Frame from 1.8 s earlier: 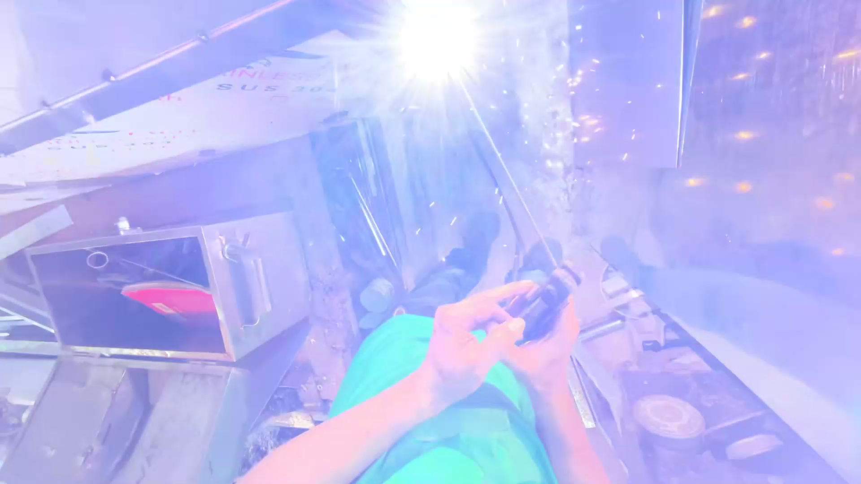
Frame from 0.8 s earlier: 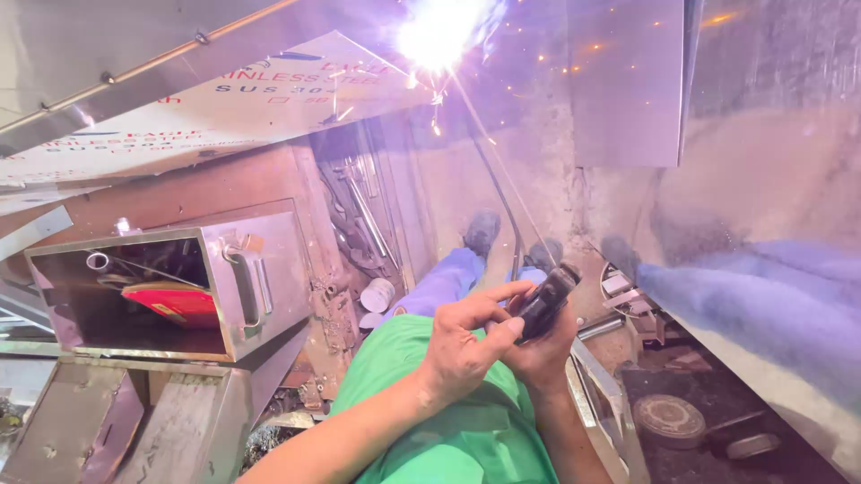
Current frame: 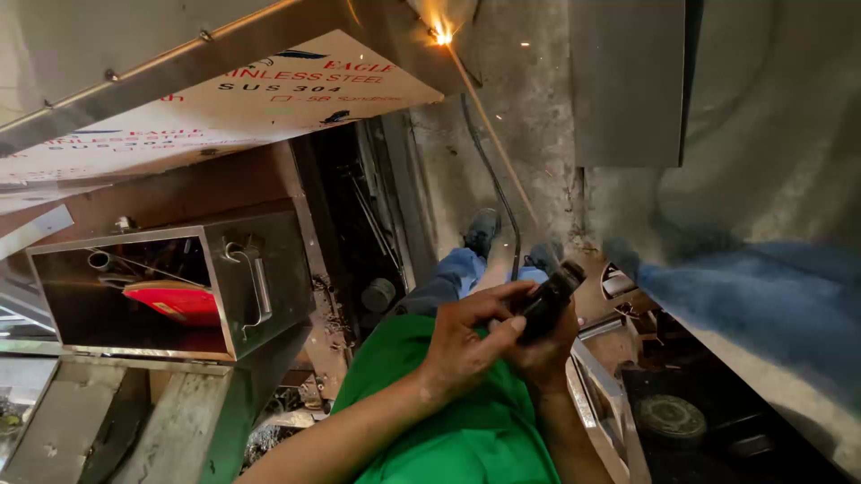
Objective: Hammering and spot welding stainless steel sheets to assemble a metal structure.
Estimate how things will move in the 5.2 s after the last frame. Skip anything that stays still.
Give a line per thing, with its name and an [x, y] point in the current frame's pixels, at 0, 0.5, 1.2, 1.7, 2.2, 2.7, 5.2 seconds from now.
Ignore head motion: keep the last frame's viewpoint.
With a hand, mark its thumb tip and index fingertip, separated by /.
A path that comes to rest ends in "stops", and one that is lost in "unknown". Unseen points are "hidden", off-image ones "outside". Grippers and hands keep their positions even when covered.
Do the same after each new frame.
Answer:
black electrode holder with welding rod: [550, 298] [547, 297] [547, 295] [548, 298] [545, 294] [546, 294] [574, 351]
right hand: [493, 325]/[531, 294] [490, 322]/[527, 293] [489, 322]/[527, 293] [494, 325]/[531, 295] [490, 320]/[526, 291] [491, 319]/[527, 293] [529, 345]/[557, 336]

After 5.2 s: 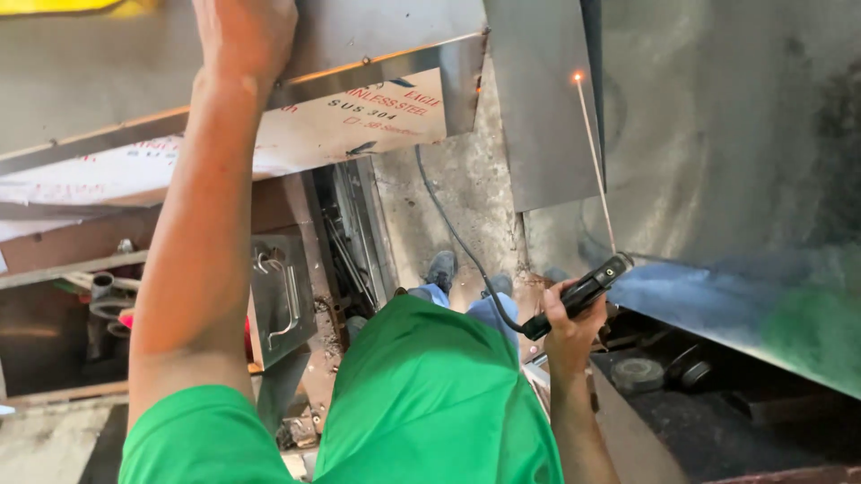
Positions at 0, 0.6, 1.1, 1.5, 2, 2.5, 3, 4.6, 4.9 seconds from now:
black electrode holder with welding rod: [584, 292] [575, 304] [553, 291] [548, 301] [552, 307] [559, 309] [572, 318] [588, 313] [593, 314]
right hand: [551, 294]/[568, 286] [540, 298]/[563, 295] [513, 285]/[538, 285] [510, 294]/[534, 294] [513, 297]/[537, 299] [516, 301]/[544, 301] [533, 308]/[561, 309] [551, 302]/[574, 303] [554, 303]/[579, 303]

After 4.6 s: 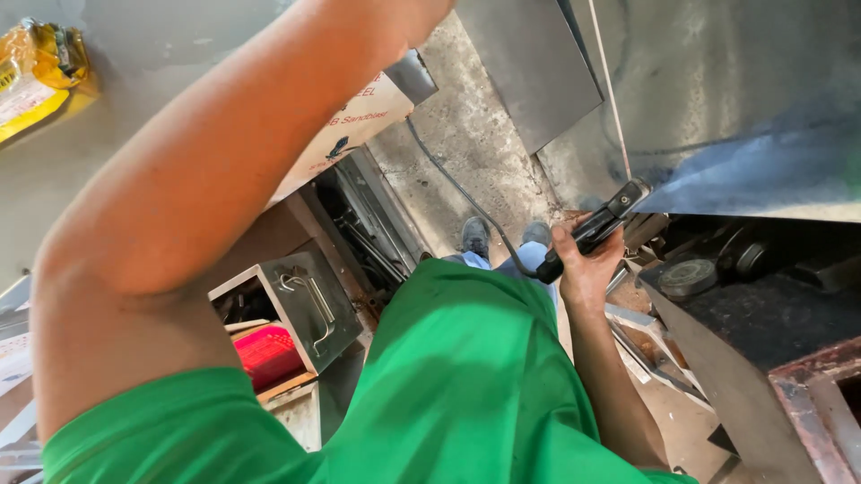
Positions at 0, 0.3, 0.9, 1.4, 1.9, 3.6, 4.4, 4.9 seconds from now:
black electrode holder with welding rod: [599, 227] [603, 226] [612, 226] [584, 165] [582, 88] [535, 153] [509, 186] [512, 184]
blue cloth: hidden hidden [504, 58] [104, 70] hidden hidden hidden hidden
right hand: [556, 228]/[583, 222] [558, 228]/[587, 220] [573, 225]/[596, 218] [548, 172]/[572, 161] [552, 91]/[575, 81] [522, 173]/[525, 155] [502, 200]/[497, 182] [508, 200]/[500, 191]

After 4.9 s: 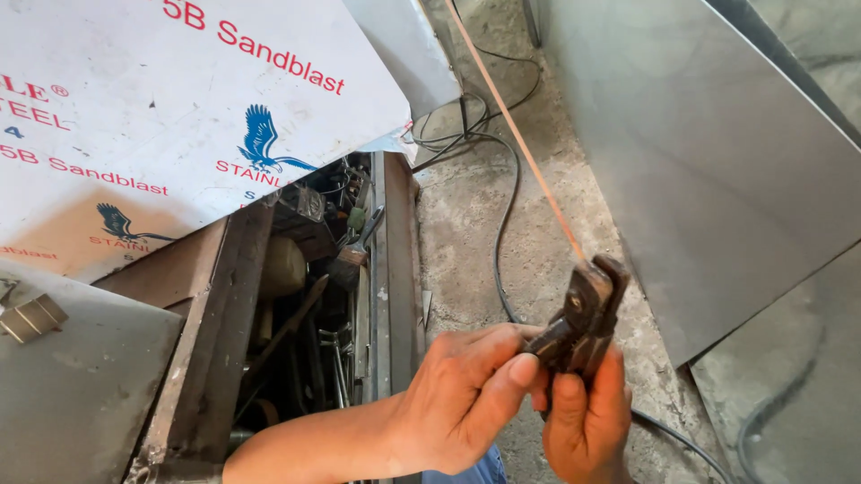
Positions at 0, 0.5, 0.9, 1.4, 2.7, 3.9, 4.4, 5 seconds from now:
black electrode holder with welding rod: [583, 323] [557, 316] [552, 314] [557, 320] stops
left hand: [525, 364]/[549, 361] [505, 351]/[503, 374] [503, 343]/[499, 372] [506, 350]/[521, 368] [504, 348]/[509, 373] [509, 352]/[525, 358] [507, 346]/[515, 369] [510, 350]/[527, 361]
right hand: [569, 375]/[559, 348] [545, 362]/[547, 336] [539, 358]/[543, 335] [541, 363]/[540, 339] stops

